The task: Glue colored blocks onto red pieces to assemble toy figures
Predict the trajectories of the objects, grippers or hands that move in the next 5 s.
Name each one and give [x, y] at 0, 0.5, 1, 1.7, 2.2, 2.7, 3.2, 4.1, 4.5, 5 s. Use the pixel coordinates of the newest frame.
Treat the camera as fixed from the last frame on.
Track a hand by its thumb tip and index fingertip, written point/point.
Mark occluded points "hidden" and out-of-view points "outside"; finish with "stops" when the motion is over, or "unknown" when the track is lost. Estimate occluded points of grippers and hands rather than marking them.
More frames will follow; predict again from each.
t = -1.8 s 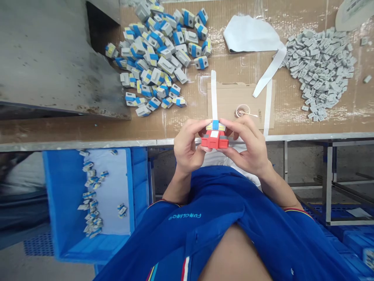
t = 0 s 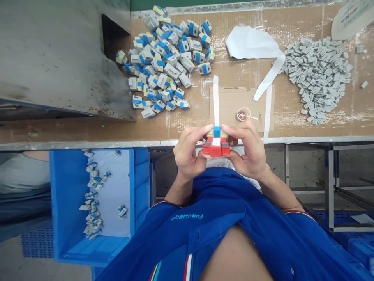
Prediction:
red toy figure with blue, yellow and grey block: [217, 143] [207, 142] [216, 143] [216, 143] [214, 150] [211, 145] [211, 142] [212, 139] [215, 137] [217, 135]
left hand: [213, 156]/[210, 126] [205, 157]/[201, 127] [212, 158]/[211, 128] [215, 159]/[215, 130] [212, 166]/[210, 135] [210, 158]/[206, 131] [210, 156]/[207, 129] [209, 154]/[209, 126] [212, 153]/[212, 125] [214, 150]/[214, 123]
right hand: [225, 155]/[221, 126] [213, 155]/[206, 128] [223, 157]/[218, 130] [219, 156]/[218, 130] [216, 161]/[215, 138] [213, 155]/[211, 134] [214, 151]/[212, 132] [214, 150]/[212, 128] [217, 150]/[216, 128] [219, 146]/[219, 126]

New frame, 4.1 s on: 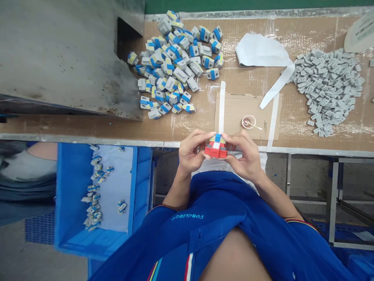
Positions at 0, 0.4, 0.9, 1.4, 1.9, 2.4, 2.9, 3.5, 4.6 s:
red toy figure with blue, yellow and grey block: [216, 146] [220, 145] [221, 143] [221, 143] [221, 142] [220, 136] [219, 140] [220, 144] [219, 144]
left hand: [212, 161]/[214, 133] [215, 160]/[217, 132] [217, 158]/[219, 131] [216, 158]/[219, 129] [216, 158]/[219, 130] [217, 151]/[220, 124] [216, 155]/[218, 128] stops
right hand: [218, 158]/[217, 136] [220, 157]/[221, 136] [223, 154]/[224, 134] [220, 152]/[222, 132] [221, 151]/[224, 133] [219, 147]/[223, 125] [221, 151]/[223, 129] [223, 155]/[223, 133] [220, 153]/[221, 136]

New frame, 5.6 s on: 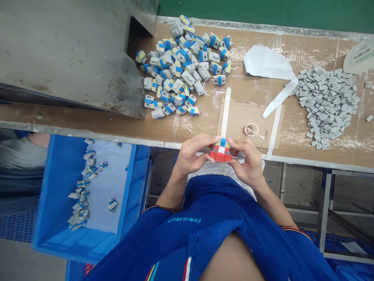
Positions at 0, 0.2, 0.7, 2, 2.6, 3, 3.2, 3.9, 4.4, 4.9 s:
left hand: [219, 163]/[222, 138] [219, 163]/[223, 137] [220, 162]/[225, 138] [220, 161]/[225, 137] [223, 163]/[228, 139] [224, 160]/[230, 138] [224, 160]/[230, 138] [222, 162]/[225, 139] [221, 158]/[226, 137] [221, 150]/[227, 133]

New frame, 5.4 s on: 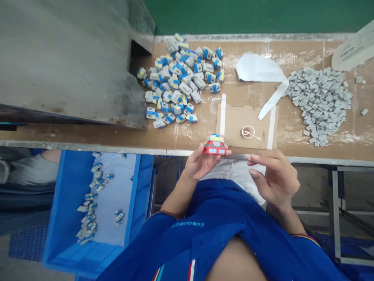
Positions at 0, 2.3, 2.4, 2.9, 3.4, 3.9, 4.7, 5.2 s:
red toy figure with blue, yellow and grey block: [216, 145] outside outside outside outside outside hidden hidden
red toy body piece with pale blue windows: hidden hidden hidden hidden [27, 123] [203, 133] [224, 134] [225, 140]
right hand: [246, 170]/[251, 159] [286, 131]/[281, 127] [286, 131]/[282, 128] [286, 132]/[280, 129] [285, 132]/[280, 130] [284, 131]/[279, 130] [283, 131]/[278, 130] [254, 143]/[257, 135]

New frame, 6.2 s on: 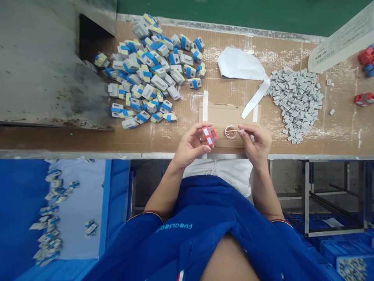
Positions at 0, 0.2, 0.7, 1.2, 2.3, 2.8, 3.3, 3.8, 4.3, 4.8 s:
red toy body piece with pale blue windows: [209, 137] [212, 137] [215, 137] [216, 138] [215, 138] [216, 138] [213, 140] [213, 139] [213, 139] [216, 144]
thin glue applicator stick: [237, 131] [237, 131] [240, 132] [228, 136] [224, 136] [238, 128] [237, 135] stops
small grey plastic connector: hidden hidden hidden hidden hidden hidden hidden [281, 127] [262, 129] [261, 131]
left hand: [212, 150]/[212, 127] [217, 150]/[214, 130] [218, 150]/[217, 129] [220, 151]/[219, 131] [220, 150]/[219, 131] [220, 149]/[217, 131] [216, 153]/[213, 131] [216, 153]/[212, 130] [216, 153]/[213, 131] [218, 161]/[215, 136]
right hand: [239, 130]/[236, 130] [242, 129]/[238, 128] [251, 130]/[247, 130] [234, 134]/[231, 136] [227, 136]/[224, 141] [244, 127]/[242, 129] [287, 130]/[285, 129] [283, 129]/[277, 129] [266, 132]/[258, 129] [261, 133]/[258, 133]

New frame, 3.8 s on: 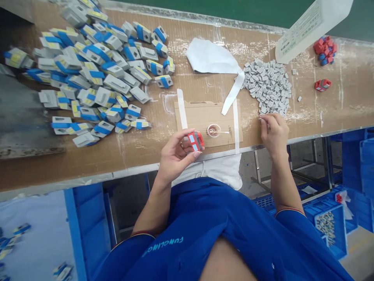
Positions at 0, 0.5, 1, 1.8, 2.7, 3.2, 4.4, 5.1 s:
red toy body piece with pale blue windows: [196, 141] [196, 141] [200, 146] [204, 150] [200, 150] [204, 155] [204, 154] [203, 150]
small grey plastic connector: [260, 118] [243, 122] [242, 125] [209, 148] [206, 148] [210, 155] hidden [202, 156]
left hand: [202, 156]/[194, 132] [202, 156]/[194, 132] [205, 163]/[197, 138] [208, 166]/[202, 141] [203, 165]/[197, 142] [206, 171]/[206, 145] [203, 165]/[207, 145] [202, 163]/[205, 143]
right hand: [262, 120]/[256, 121] [247, 125]/[240, 123] [243, 126]/[240, 127] [208, 148]/[209, 149] [205, 148]/[203, 152] [206, 158]/[213, 160] [206, 155]/[210, 160] [206, 158]/[209, 163]

